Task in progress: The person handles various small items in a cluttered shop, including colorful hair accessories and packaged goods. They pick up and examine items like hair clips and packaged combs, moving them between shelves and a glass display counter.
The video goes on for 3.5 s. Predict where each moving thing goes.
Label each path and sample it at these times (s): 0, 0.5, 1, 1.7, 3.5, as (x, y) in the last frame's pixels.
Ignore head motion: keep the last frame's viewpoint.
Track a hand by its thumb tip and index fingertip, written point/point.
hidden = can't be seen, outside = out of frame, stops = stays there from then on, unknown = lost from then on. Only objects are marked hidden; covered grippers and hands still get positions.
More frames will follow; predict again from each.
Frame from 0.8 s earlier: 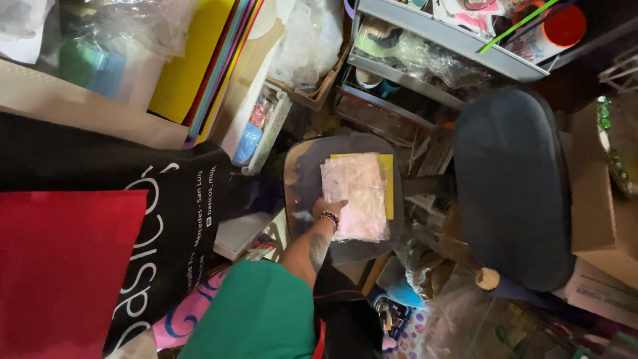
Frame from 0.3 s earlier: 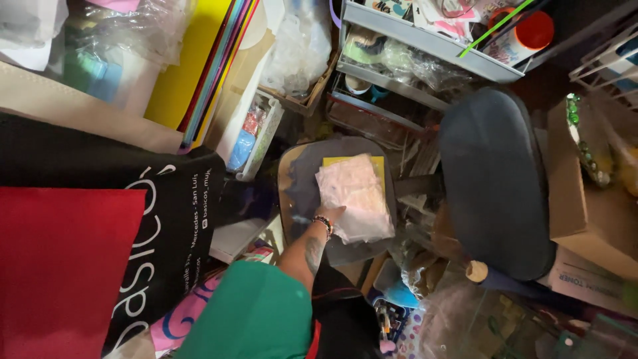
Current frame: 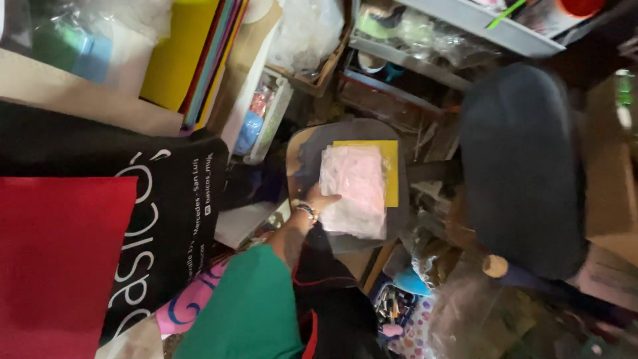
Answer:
pale pink sheets in clear plastic packaging: (354, 191) (349, 206) (409, 141) (430, 95) (430, 100)
left hand: (346, 198)/(332, 186) (333, 207)/(335, 195) (324, 157)/(320, 141) stops

